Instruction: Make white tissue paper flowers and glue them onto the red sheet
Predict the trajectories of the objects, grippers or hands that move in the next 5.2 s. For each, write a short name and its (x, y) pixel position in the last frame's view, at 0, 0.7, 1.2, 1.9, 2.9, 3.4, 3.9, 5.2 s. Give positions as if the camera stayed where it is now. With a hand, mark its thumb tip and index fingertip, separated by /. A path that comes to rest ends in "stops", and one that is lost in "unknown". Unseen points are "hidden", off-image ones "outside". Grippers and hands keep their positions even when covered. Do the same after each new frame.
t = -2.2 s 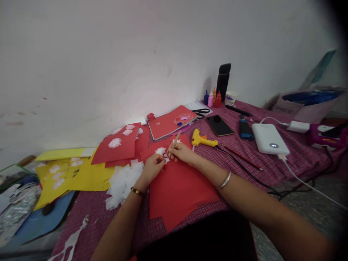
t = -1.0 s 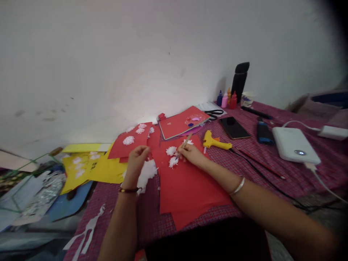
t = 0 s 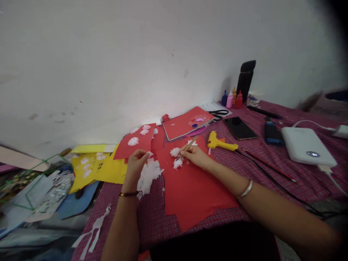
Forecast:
small white tissue piece: (150, 156) (168, 158) (170, 157) (170, 157) (172, 157) (175, 158) (179, 161) (178, 162)
left hand: (151, 154)/(149, 156) (170, 160)/(170, 160) (168, 159)/(169, 158) (162, 152)/(167, 157) (172, 158)/(171, 160) (174, 159)/(173, 162) (179, 166)/(178, 166) (176, 162)/(176, 164)

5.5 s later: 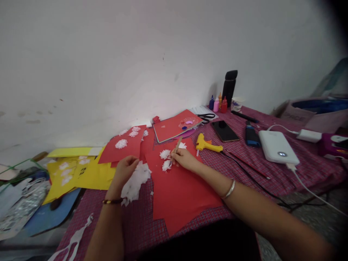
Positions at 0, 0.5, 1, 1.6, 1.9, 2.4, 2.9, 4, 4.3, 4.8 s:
small white tissue piece: hidden (143, 165) (142, 160) (156, 168) (159, 168) (160, 162) (164, 162) stops
left hand: (142, 161)/(141, 163) (142, 167)/(143, 170) (143, 160)/(143, 155) (158, 163)/(157, 165) (161, 163)/(159, 165) (158, 163)/(156, 158) (162, 165)/(160, 160) (166, 165)/(164, 167) (167, 165)/(165, 167) (166, 164)/(167, 168)
right hand: (171, 155)/(172, 158) (171, 155)/(172, 158) (169, 154)/(168, 157) (167, 157)/(164, 160) (166, 157)/(164, 160) (168, 153)/(166, 155) (166, 155)/(169, 162) (164, 159)/(166, 165) stops

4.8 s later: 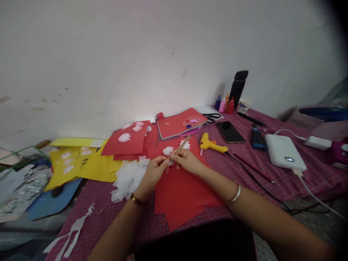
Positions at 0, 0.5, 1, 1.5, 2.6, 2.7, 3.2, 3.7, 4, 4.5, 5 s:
wooden craft stick: (180, 149) (179, 149) (179, 149) (179, 149) (178, 150) (178, 150) (176, 152) (175, 153) stops
left hand: (170, 160)/(170, 165) (166, 159)/(166, 163) (165, 159)/(165, 162) (169, 161)/(168, 165) (172, 165)/(171, 168) (171, 165)/(172, 169) (171, 166)/(172, 170) stops
right hand: (170, 156)/(172, 161) (170, 156)/(172, 161) (171, 158)/(171, 162) (171, 157)/(172, 162) (170, 160)/(171, 164) (170, 160)/(171, 164) (171, 161)/(170, 165) stops

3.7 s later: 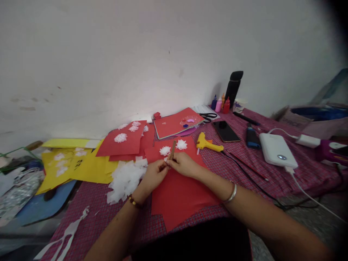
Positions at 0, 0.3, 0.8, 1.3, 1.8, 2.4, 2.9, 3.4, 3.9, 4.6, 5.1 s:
wooden craft stick: (172, 153) (172, 153) (171, 154) (171, 154) (171, 154) (171, 155) (170, 155) (171, 154) (180, 142) (185, 138) (178, 144)
left hand: (169, 166)/(170, 170) (169, 167)/(170, 171) (169, 168)/(171, 171) (169, 168)/(170, 172) (169, 168)/(170, 172) (169, 168)/(170, 173) (169, 169)/(170, 172) (170, 168)/(171, 172) (159, 158)/(160, 166) (168, 163)/(166, 168) (167, 167)/(166, 168)
right hand: (168, 162)/(166, 165) (167, 162)/(167, 165) (168, 163)/(167, 166) (168, 164)/(168, 167) (168, 164)/(169, 168) (168, 164)/(169, 167) (168, 165)/(169, 168) (168, 163)/(167, 167) (170, 151)/(169, 156) (174, 144)/(174, 150) (168, 154)/(168, 160)

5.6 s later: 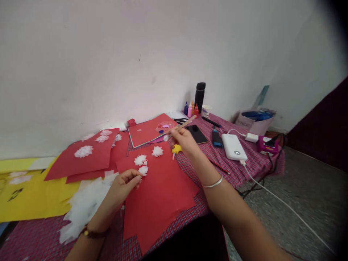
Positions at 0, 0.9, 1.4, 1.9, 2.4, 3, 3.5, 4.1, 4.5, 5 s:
wooden craft stick: (182, 126) (148, 159) (129, 151) (132, 150) (133, 151) (132, 151) (134, 150) (140, 151) (149, 157) (153, 159)
red paper sheet with three white flowers: (157, 193) (157, 193) (157, 193) (156, 193) (156, 196) (159, 204) (159, 208) stops
small white tissue piece: (166, 138) (141, 158) (127, 169) (130, 169) (131, 168) (131, 169) (132, 169) (136, 170) (140, 173) (140, 173)
left hand: (141, 177)/(142, 178) (144, 176)/(143, 185) (132, 169)/(134, 174) (134, 169)/(137, 174) (134, 169)/(137, 175) (134, 169)/(137, 175) (135, 169)/(138, 176) (139, 171)/(139, 181) (142, 174)/(140, 185) (143, 174)/(139, 185)
right hand: (169, 131)/(167, 136) (139, 170)/(141, 173) (161, 155)/(159, 156) (161, 152)/(155, 151) (157, 155)/(152, 151) (153, 161)/(151, 161) (152, 163)/(151, 163) (152, 163)/(151, 163) (152, 164)/(151, 165) (152, 165)/(151, 166)

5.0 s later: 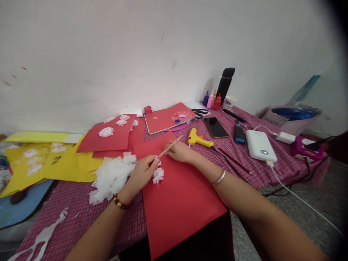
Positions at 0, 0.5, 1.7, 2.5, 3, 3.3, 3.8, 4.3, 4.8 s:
small white tissue piece: (157, 158) (158, 159) (161, 165) stops
left hand: (159, 159)/(155, 169) (160, 161)/(156, 170) (163, 166)/(157, 172) (163, 168)/(158, 174) stops

